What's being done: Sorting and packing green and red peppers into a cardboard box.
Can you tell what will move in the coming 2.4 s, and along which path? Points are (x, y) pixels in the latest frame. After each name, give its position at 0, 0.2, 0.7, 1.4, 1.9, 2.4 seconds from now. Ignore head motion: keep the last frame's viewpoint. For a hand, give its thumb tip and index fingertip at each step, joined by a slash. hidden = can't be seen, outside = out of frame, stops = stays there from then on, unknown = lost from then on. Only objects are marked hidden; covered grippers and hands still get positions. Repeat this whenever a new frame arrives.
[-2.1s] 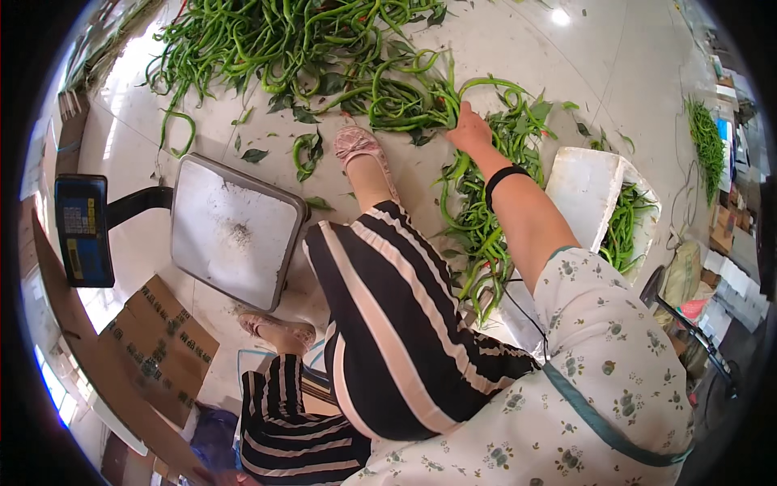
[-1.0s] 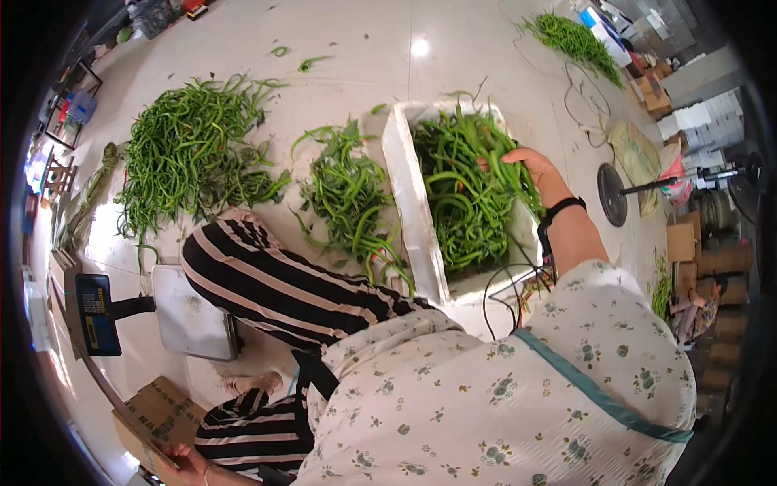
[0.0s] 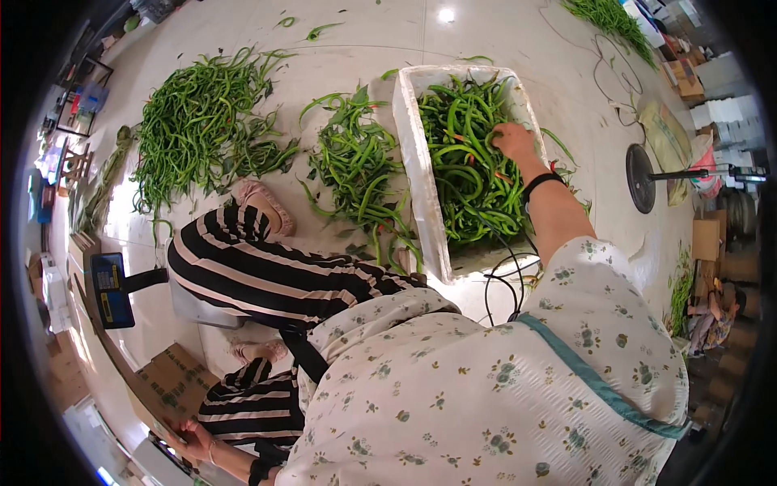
flat brown cardboard sheet: (121, 372) (133, 379) (149, 376) (155, 383) (142, 365) (141, 352)
left hand: (169, 433)/(162, 418) (174, 436)/(173, 427) (204, 460)/(204, 454) (212, 457)/(214, 465) (201, 444)/(202, 452) (193, 438)/(194, 446)
right hand: (500, 144)/(497, 129) (512, 96)/(517, 90) (294, 92)/(305, 86) (283, 170)/(274, 151) (299, 169)/(274, 144) (302, 173)/(283, 161)

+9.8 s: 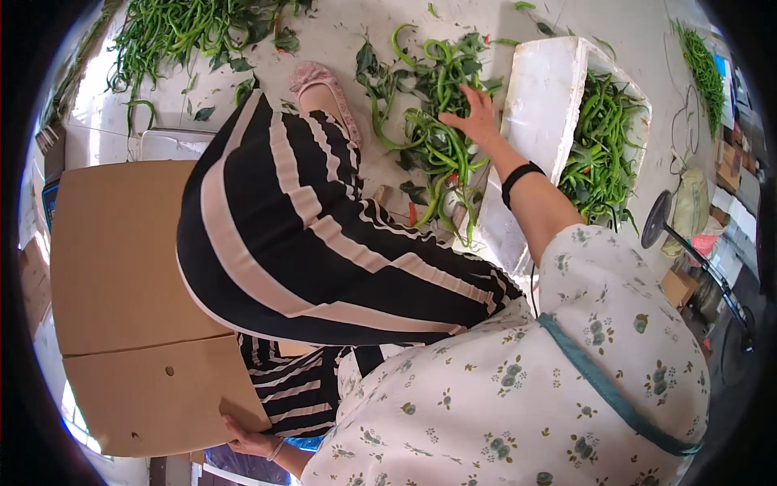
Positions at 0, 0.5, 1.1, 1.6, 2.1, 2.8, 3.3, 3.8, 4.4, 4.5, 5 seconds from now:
handful of green peppers: (452, 112) (445, 122) (454, 84) (668, 165) hidden hidden hidden hidden hidden hidden hidden
handful of green peppers: hidden hidden hidden (449, 90) (449, 90) (449, 90) (449, 90) (427, 77) (430, 58) (424, 61) (360, 82)
left hand: (223, 419)/(220, 416) (223, 417)/(221, 415) (223, 416)/(224, 412) (216, 405)/(214, 398) (213, 399)/(211, 393) (218, 410)/(216, 405) (221, 414)/(219, 408) (225, 415)/(223, 412) (222, 419)/(224, 416) stops
right hand: (444, 118)/(469, 89) (427, 162)/(442, 111) (451, 109)/(458, 77) (648, 152)/(662, 122) (464, 184)/(463, 178) (464, 148)/(466, 143) (433, 163)/(429, 160) (424, 129)/(448, 103) (437, 78)/(463, 42) (437, 67)/(470, 30) (373, 142)/(372, 84)

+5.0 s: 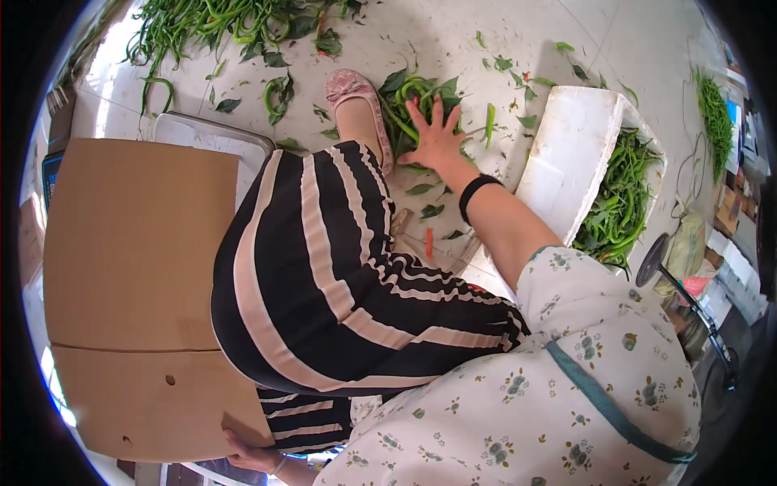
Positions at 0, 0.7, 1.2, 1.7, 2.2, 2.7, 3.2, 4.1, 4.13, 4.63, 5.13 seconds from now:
flat brown cardboard sheet: (143, 306) (143, 307) (149, 302) (149, 307) (149, 304) (152, 290) (148, 294) (148, 292) (148, 293) (146, 300) (148, 309)
handful of green peppers: (419, 109) (413, 107) (447, 138) (681, 210) hidden hidden hidden hidden hidden hidden hidden
small handful of pepper scraps and leaves: hidden hidden hidden (430, 129) (430, 129) (430, 129) (430, 129) (432, 137) (429, 137) (434, 156) (606, 140)
left hand: (223, 433)/(223, 430) (225, 436)/(223, 431) (227, 431)/(226, 426) (220, 412)/(216, 406) (226, 421)/(222, 416) (221, 420)/(221, 417) (215, 422)/(216, 418) (216, 422)/(218, 419) (217, 422)/(218, 420) (219, 420)/(218, 415) (215, 406)/(208, 400)
right hand: (404, 164)/(410, 106) (393, 140)/(412, 104) (439, 110)/(448, 86) (677, 174)/(689, 158) (517, 89)/(525, 78) (452, 96)/(481, 77) (433, 68)/(459, 45) (413, 169)/(402, 123) (417, 178)/(401, 134) (439, 173)/(422, 165) (608, 175)/(619, 158)

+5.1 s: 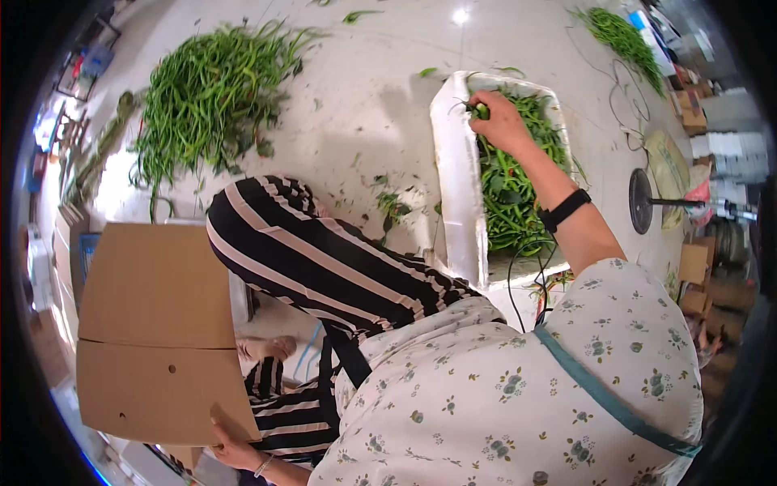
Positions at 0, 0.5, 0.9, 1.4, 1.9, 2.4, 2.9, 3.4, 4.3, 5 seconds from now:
flat brown cardboard sheet: (160, 333) (162, 331) (164, 331) (167, 316) (164, 318) (161, 326) (161, 339) (156, 333) hidden (672, 226)
white foam box of green peppers: (504, 180) (504, 180) (504, 180) (504, 180) (510, 175) (484, 94) (458, 61) stops
left hand: (210, 422)/(209, 427) (205, 412)/(200, 419) (206, 411)/(199, 418) (213, 410)/(203, 417) (209, 411)/(202, 416) (205, 421)/(205, 423) (210, 423)/(211, 431) (183, 405)/(178, 409) outside/(134, 465) (222, 210)/(237, 176)
right hand: (474, 127)/(474, 109) (593, 239)/(607, 243) (561, 253)/(536, 264) (532, 298)/(526, 294) (531, 263)/(532, 253) (494, 164)/(496, 160) (401, 231)/(396, 221) (476, 260)/(476, 255) (599, 116)/(429, 50) (685, 246)/(685, 241)

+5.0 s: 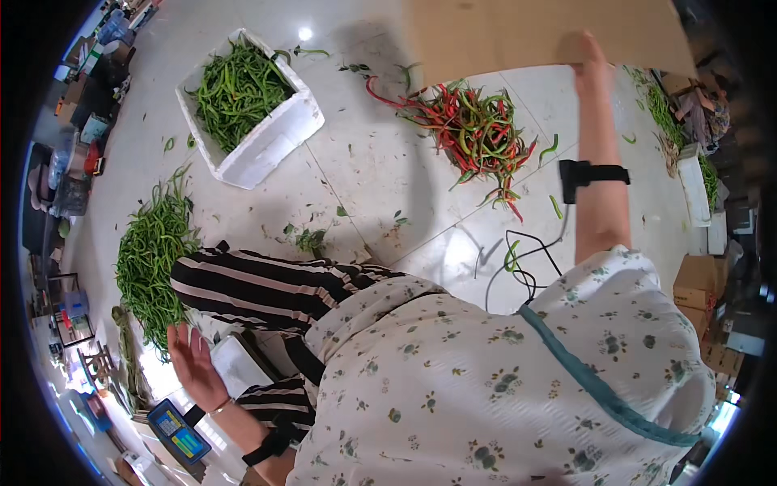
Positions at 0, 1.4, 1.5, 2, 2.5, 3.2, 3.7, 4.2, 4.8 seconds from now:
flat brown cardboard sheet: (546, 34) (561, 95) (569, 100) (576, 102) (555, 86) (525, 88) (470, 6) (395, 7) (386, 66)
pile of red and green peppers: (476, 131) (461, 131) (465, 132) (467, 130) (459, 131) (386, 167) (386, 167) (386, 167) (382, 175)
left hand: (171, 356)/(172, 330) (220, 383)/(220, 372) (220, 383)/(220, 372) (209, 396)/(209, 386) (198, 384)/(200, 373) (209, 406)/(209, 398) (218, 424)/(216, 412) (220, 424)/(217, 412) (226, 427)/(221, 413)
right hand: (579, 38)/(577, 33) (567, 132)/(569, 131) (567, 142)/(570, 142) (556, 148)/(561, 146) (546, 151)/(549, 144) (542, 153)/(547, 142) (495, 45)/(496, 40) (472, 18)/(470, 8) (430, 55)/(418, 48)

